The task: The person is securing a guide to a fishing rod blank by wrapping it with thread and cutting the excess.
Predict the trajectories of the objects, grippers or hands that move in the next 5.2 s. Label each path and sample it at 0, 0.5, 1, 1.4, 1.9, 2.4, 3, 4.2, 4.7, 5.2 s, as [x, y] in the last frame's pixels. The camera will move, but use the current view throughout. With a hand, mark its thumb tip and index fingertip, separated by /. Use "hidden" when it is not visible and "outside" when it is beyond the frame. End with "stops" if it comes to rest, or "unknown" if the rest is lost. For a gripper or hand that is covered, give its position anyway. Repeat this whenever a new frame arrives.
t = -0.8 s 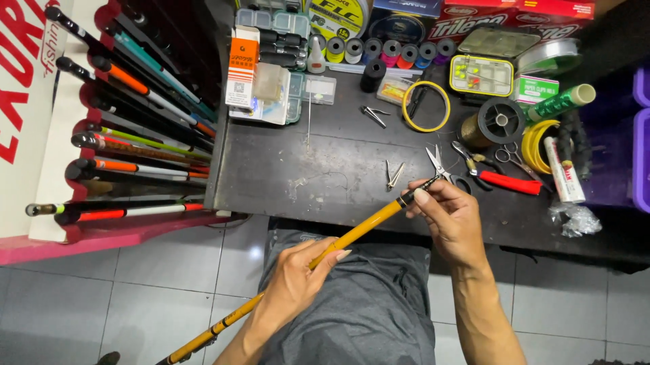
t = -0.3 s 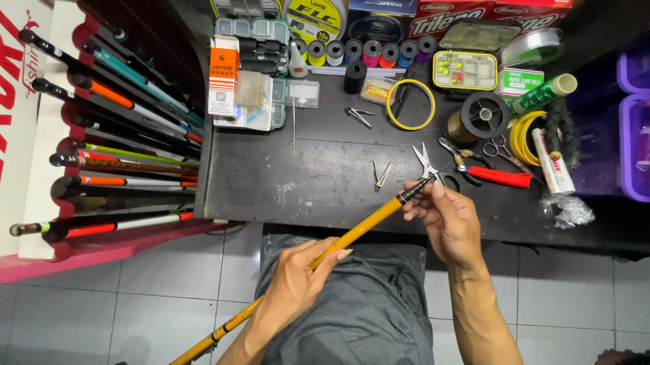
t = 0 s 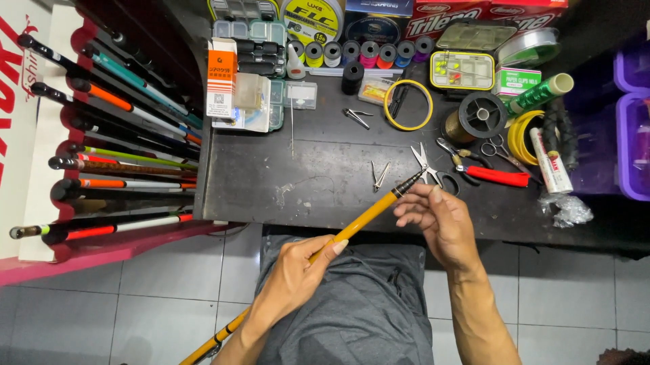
yellow telescopic fishing rod with black handle: [284, 284] [299, 286] [364, 275] [395, 259] [398, 233] [398, 211] [407, 204] [404, 190] stops
left hand: [341, 245]/[339, 259] [389, 246]/[374, 241] [283, 320]/[264, 251] [266, 293]/[263, 257] [277, 236]/[280, 224] [281, 211]/[281, 196] [291, 199]/[291, 186] [289, 178]/[284, 159] [293, 191]/[271, 160] [297, 194]/[274, 159]
right hand: [430, 192]/[405, 193] [431, 206]/[405, 218] [535, 222]/[502, 230] [586, 235]/[554, 238] [566, 224]/[557, 237] [560, 208]/[552, 225] [587, 210]/[570, 220] [583, 208]/[554, 226] [438, 196]/[453, 177] [380, 196]/[400, 173]

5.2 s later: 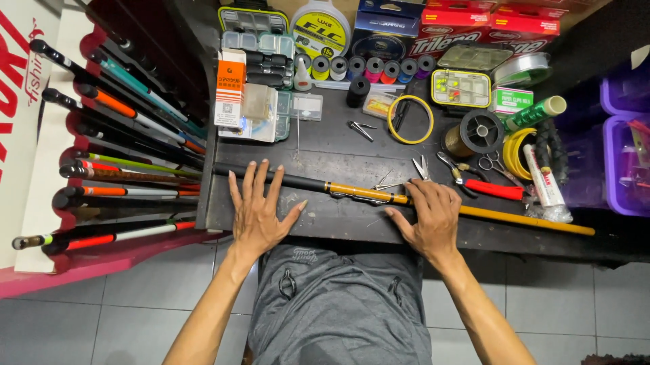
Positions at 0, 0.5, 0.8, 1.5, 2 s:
left hand: [304, 204]/[282, 169] [303, 204]/[281, 169] [303, 204]/[281, 169] [303, 205]/[280, 169] [320, 253]/[301, 184]
right hand: [386, 207]/[405, 185] [385, 206]/[406, 186] [385, 206]/[406, 186] [385, 207]/[404, 188] [411, 210]/[436, 177]

